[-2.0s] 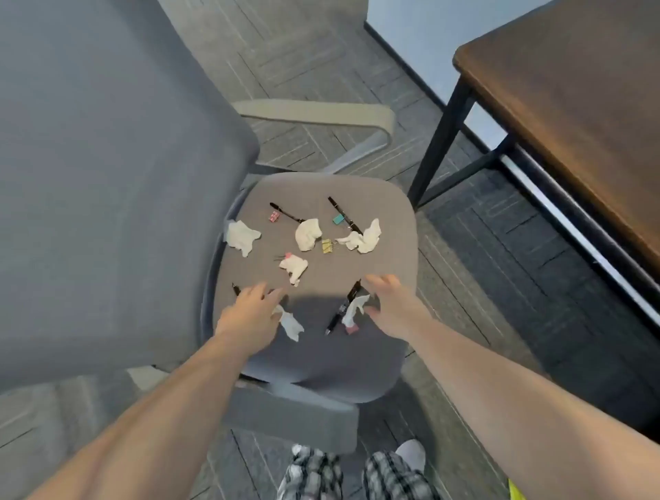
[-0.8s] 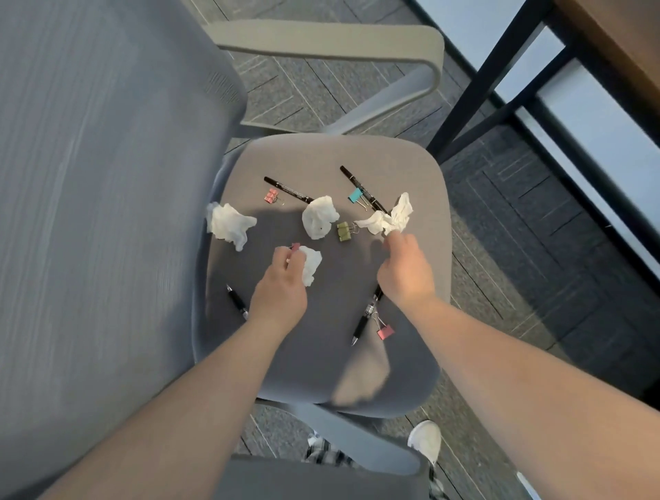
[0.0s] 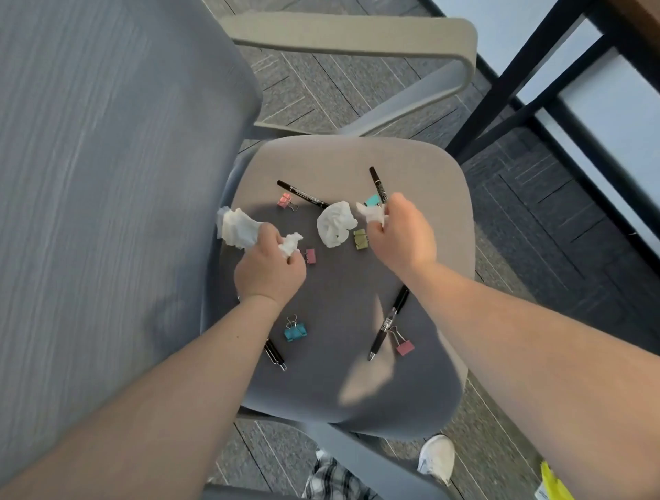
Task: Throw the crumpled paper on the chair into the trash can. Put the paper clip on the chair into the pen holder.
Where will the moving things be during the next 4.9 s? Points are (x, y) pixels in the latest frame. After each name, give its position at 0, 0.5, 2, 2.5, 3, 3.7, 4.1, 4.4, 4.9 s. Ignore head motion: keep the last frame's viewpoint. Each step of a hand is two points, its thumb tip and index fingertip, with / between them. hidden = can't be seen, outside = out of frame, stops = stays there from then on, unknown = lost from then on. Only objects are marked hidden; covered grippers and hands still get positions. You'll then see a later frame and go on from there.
crumpled white paper: (291, 243) (272, 236) outside outside outside hidden hidden hidden hidden
crumpled white paper: (237, 227) (236, 221) (646, 442) outside outside hidden hidden hidden hidden
crumpled white paper: (335, 224) (326, 225) outside outside outside hidden hidden hidden hidden
left hand: (287, 251)/(276, 240) (270, 244)/(262, 232) outside outside outside outside outside (607, 450)/(597, 414) (380, 345)/(377, 324)
right hand: (383, 219)/(389, 218) (334, 228)/(324, 212) outside outside outside outside outside (654, 488)/(651, 456) (458, 366)/(449, 335)

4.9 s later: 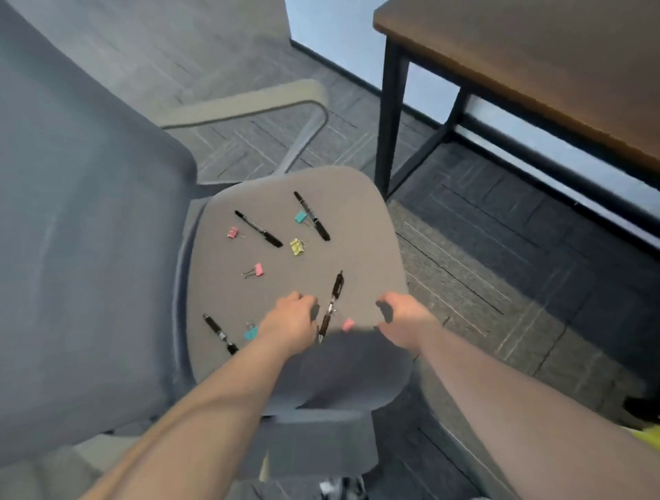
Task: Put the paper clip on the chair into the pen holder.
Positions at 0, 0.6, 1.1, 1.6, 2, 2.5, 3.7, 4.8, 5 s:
yellow binder clip: (297, 246) (297, 246) (297, 246) (297, 246) (297, 251) hidden hidden outside outside
patterned pink binder clip: (233, 232) (233, 232) (233, 232) (233, 232) (233, 232) (235, 232) (250, 227) outside outside
teal binder clip: (301, 216) (301, 216) (301, 216) (301, 216) (301, 216) (298, 218) hidden outside hidden
left hand: (312, 319)/(312, 306) (254, 337)/(263, 318) (244, 290)/(248, 293) (266, 266)/(243, 250) (263, 265)/(252, 265) (239, 241)/(232, 232) (252, 224)/(248, 224) outside outside
right hand: (385, 325)/(378, 304) (338, 324)/(336, 311) (323, 273)/(326, 268) (286, 241)/(298, 230) (297, 253)/(299, 240) (297, 214)/(299, 204) (297, 211)/(302, 205) outside outside

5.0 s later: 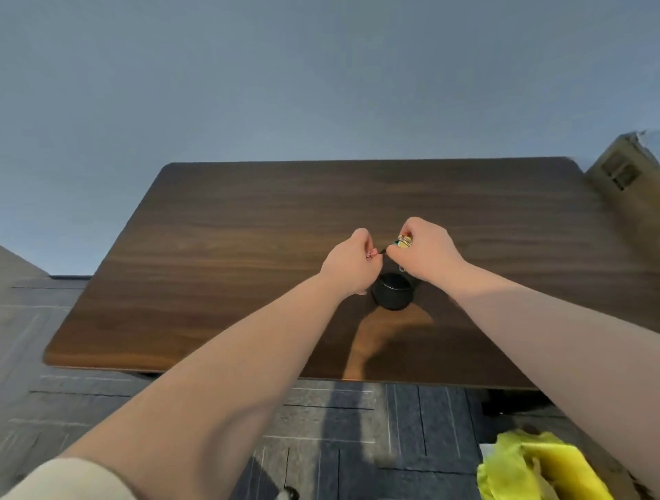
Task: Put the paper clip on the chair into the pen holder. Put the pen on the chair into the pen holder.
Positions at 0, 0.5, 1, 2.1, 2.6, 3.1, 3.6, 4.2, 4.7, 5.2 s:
yellow binder clip: (404, 242) (425, 247) (407, 257) hidden hidden hidden hidden hidden hidden hidden
patterned pink binder clip: (370, 253) (400, 245) (397, 253) hidden hidden hidden hidden hidden hidden hidden
left hand: (377, 253)/(370, 253) (407, 242)/(399, 244) (398, 255)/(395, 251) (236, 353)/(225, 308) outside outside outside outside outside outside
right hand: (389, 245)/(401, 240) (413, 249)/(420, 249) (403, 265)/(404, 256) (268, 326)/(258, 285) outside outside outside outside outside outside

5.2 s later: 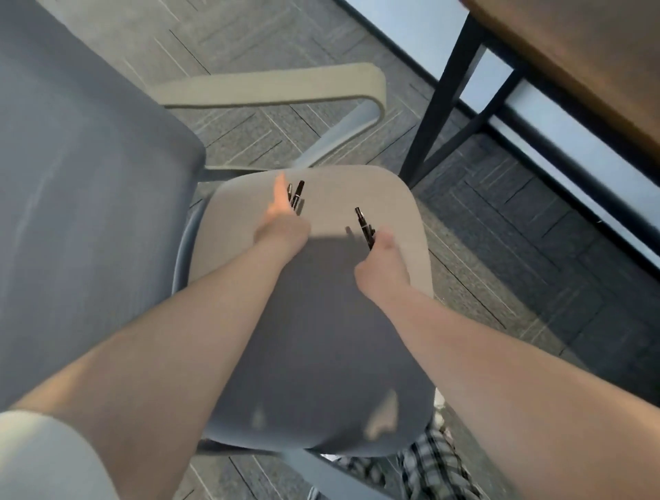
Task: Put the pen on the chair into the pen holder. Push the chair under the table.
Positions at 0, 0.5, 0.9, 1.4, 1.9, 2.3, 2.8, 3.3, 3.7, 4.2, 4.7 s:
black click pen: (290, 194) (493, 56) outside outside outside outside outside hidden hidden hidden hidden
black marker pen: (364, 226) (580, 83) outside outside outside outside outside hidden hidden hidden hidden
black marker pen: (298, 195) (496, 46) outside outside outside outside outside hidden hidden hidden hidden
black click pen: (371, 236) (585, 104) outside outside outside outside outside hidden hidden hidden hidden
gray office chair: (311, 307) (311, 307) (311, 307) (311, 307) (311, 307) (311, 307) (311, 307) (311, 307) (311, 307) (311, 307) outside
left hand: (293, 221)/(280, 176) (492, 63)/(478, 76) outside outside outside outside outside outside unknown
right hand: (372, 262)/(372, 246) (562, 142)/(581, 111) outside outside outside outside outside outside unknown

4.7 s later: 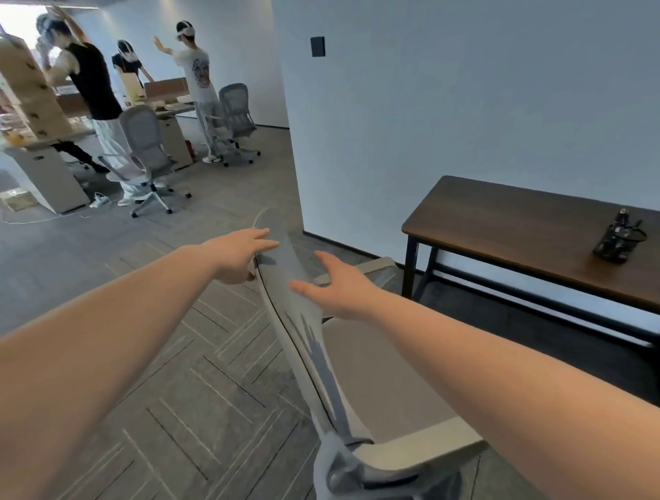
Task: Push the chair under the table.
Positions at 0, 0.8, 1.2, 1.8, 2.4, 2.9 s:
gray office chair: (376, 381) (380, 399) (419, 435) outside outside outside
left hand: (250, 273)/(276, 238) (295, 321)/(294, 291) (414, 374)/(373, 344) (584, 453)/(541, 420) outside outside
right hand: (289, 280)/(313, 250) (322, 339)/(319, 331) (458, 378)/(464, 376) (651, 480)/outside outside outside

